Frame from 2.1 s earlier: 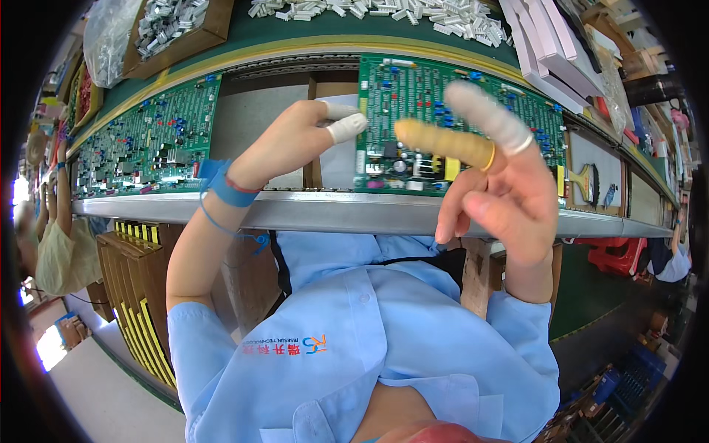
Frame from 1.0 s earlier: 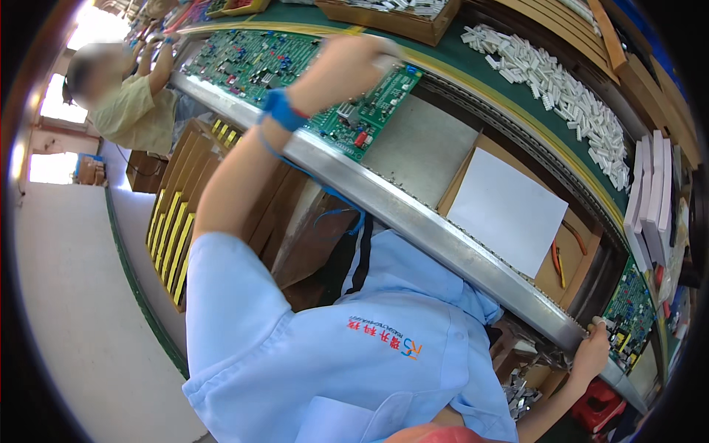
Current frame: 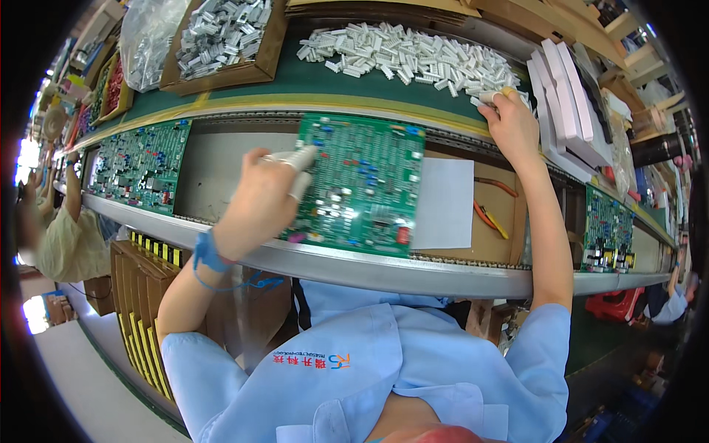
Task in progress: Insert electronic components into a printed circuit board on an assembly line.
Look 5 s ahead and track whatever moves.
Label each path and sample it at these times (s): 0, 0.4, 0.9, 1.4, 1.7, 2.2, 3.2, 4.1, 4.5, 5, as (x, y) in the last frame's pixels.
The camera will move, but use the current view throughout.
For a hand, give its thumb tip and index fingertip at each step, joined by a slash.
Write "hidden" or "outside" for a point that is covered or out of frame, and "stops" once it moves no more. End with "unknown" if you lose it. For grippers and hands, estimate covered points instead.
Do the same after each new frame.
green circuit board: (357, 184) (406, 188) stops
white pin connector: (484, 102) (477, 102) (389, 121) (386, 124) (394, 126) stops
white pin connector: hidden hidden hidden (355, 55) (332, 121) (331, 213) (347, 222) stops
black box-shaped component: hidden hidden hidden hidden hidden hidden hidden (609, 106) (555, 132) (374, 212)
left hand: (298, 181)/(311, 153) (349, 67)/(354, 62) (362, 61)/(354, 55) (355, 59)/(349, 46) (323, 125)/(336, 109) (326, 217)/(317, 221) (297, 166)/(292, 180) (252, 48)/(249, 40) (252, 29)/(246, 29) unknown
right hand: (484, 108)/(489, 102) (482, 109)/(485, 105) (398, 120)/(401, 118) (395, 126)/(402, 123) (421, 130)/(419, 109) (479, 165)/(475, 142) (593, 126)/(601, 120) (608, 117)/(609, 105) (557, 140)/(553, 116) (389, 220)/(367, 188)

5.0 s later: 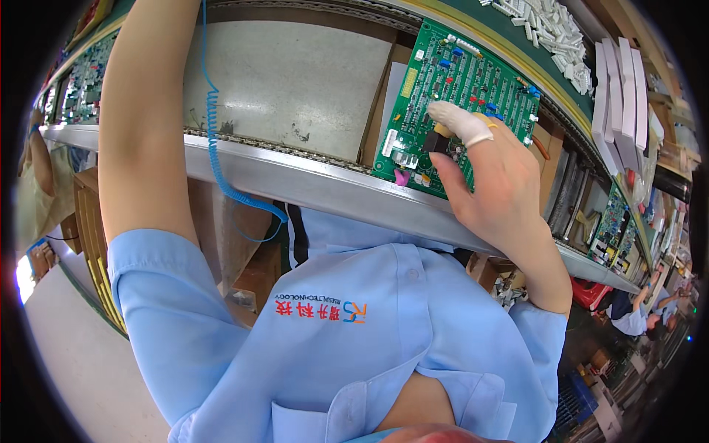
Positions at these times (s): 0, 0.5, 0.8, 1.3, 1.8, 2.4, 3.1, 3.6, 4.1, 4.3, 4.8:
small metal heatsink: hidden hidden (430, 123) (416, 141) (421, 136) (432, 153) stops
dark cylindrical capacitor: hidden hidden hidden hidden hidden hidden hidden (612, 71) (453, 171) (451, 170) (447, 166)
right hand: (446, 154)/(438, 109) (435, 156)/(424, 106) (502, 142)/(517, 86) (524, 147)/(543, 104) (527, 147)/(552, 95) (579, 121)/(595, 85) unknown

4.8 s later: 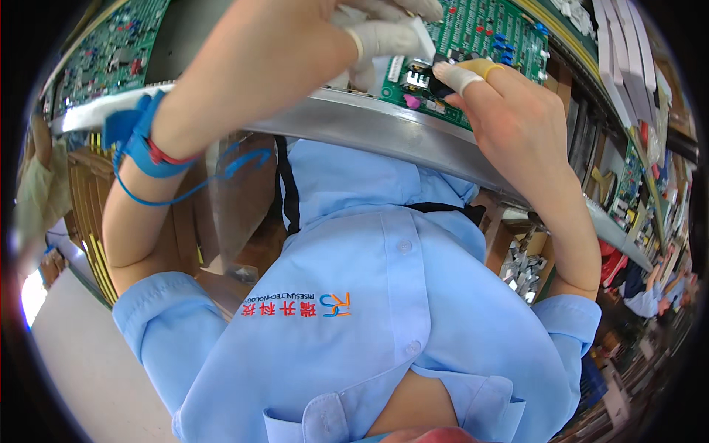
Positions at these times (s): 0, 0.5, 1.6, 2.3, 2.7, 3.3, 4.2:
dark cylindrical capacitor: (441, 86) hidden hidden hidden hidden (458, 94) (458, 94)
white ceramic resistor: (423, 40) (460, 96) hidden (465, 118) stops
metal heatsink with screw: hidden hidden (551, 263) hidden hidden (499, 103) (474, 99)
left hand: (417, 38)/(415, 26) (457, 100)/(470, 92) (445, 101)/(453, 89) (121, 115)/(114, 101) (95, 245)/(86, 233) (89, 233)/(89, 230) (104, 89)/(148, 41)
right hand: (468, 102)/(453, 77) (580, 170)/(595, 148) (554, 260)/(562, 257) (524, 166)/(525, 153) (612, 264)/(617, 244) (511, 124)/(516, 83) (496, 119)/(482, 83)

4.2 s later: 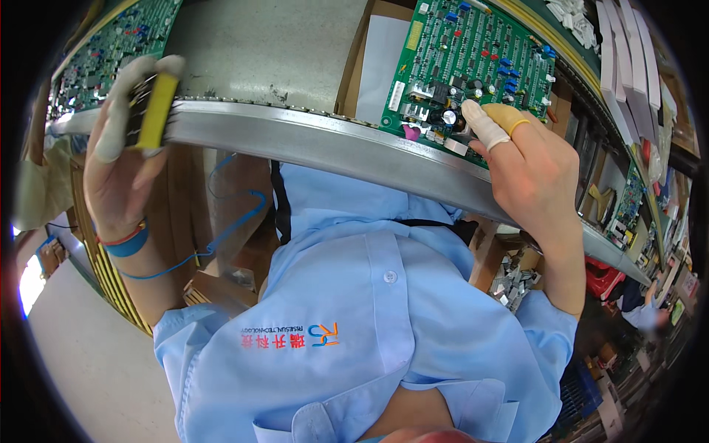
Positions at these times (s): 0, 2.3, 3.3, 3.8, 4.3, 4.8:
green circuit board: (471, 78) hidden (562, 126) (600, 165) (620, 187) (627, 183)
green circuit board: (135, 44) (135, 44) (188, 36) (402, 49) (426, 62) (426, 62)
yellow and black transformer: (152, 111) hidden (596, 179) (617, 218) (627, 229) (620, 218)
left hand: (108, 106)/(150, 57) (479, 131)/(498, 105) (148, 33)/(145, 18) (364, 42)/outside outside outside

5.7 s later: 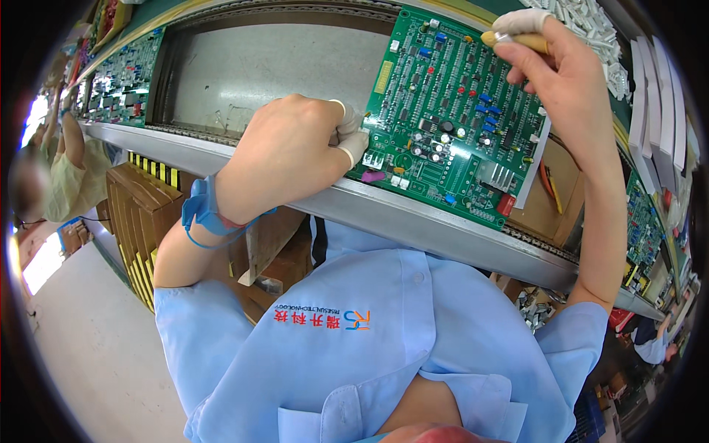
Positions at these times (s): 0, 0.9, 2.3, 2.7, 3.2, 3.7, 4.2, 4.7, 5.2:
white pin connector: (363, 137) (380, 154) stops
white pin connector: (502, 39) (447, 25) (447, 29) (476, 45) stops
small metal heatsink: hidden hidden hidden outside (356, 10) (403, 130) (409, 151) (420, 154) (417, 154)
black box-shaped component: hidden hidden hidden hidden hidden hidden (629, 162) (596, 165) (432, 155)
left hand: (356, 139)/(333, 141) (367, 116)/(355, 110) unknown
right hand: (505, 46)/(495, 25) (469, 25)/(463, 21) (469, 34)/(469, 33) (632, 51)/(638, 48) (677, 162)/(683, 166) unknown

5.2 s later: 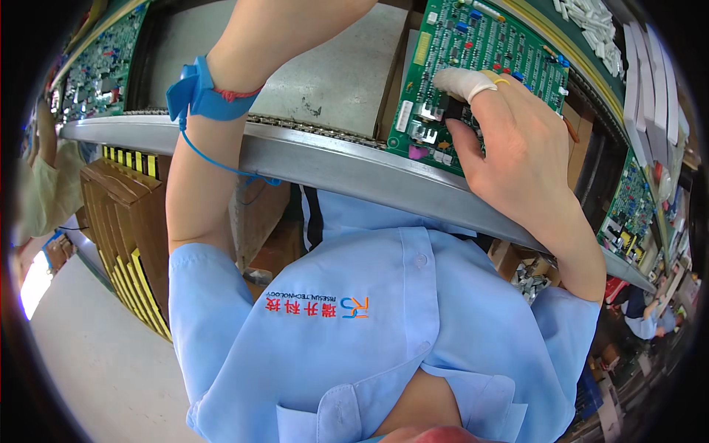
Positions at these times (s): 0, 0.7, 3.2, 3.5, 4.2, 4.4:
white ceramic resistor: hidden hidden hidden hidden (418, 62) (414, 77)
right hand: (467, 125)/(446, 89) (464, 127)/(448, 90) (471, 153)/(474, 133) (480, 153)/(479, 128) (480, 156)/(482, 138) (479, 157)/(481, 142)

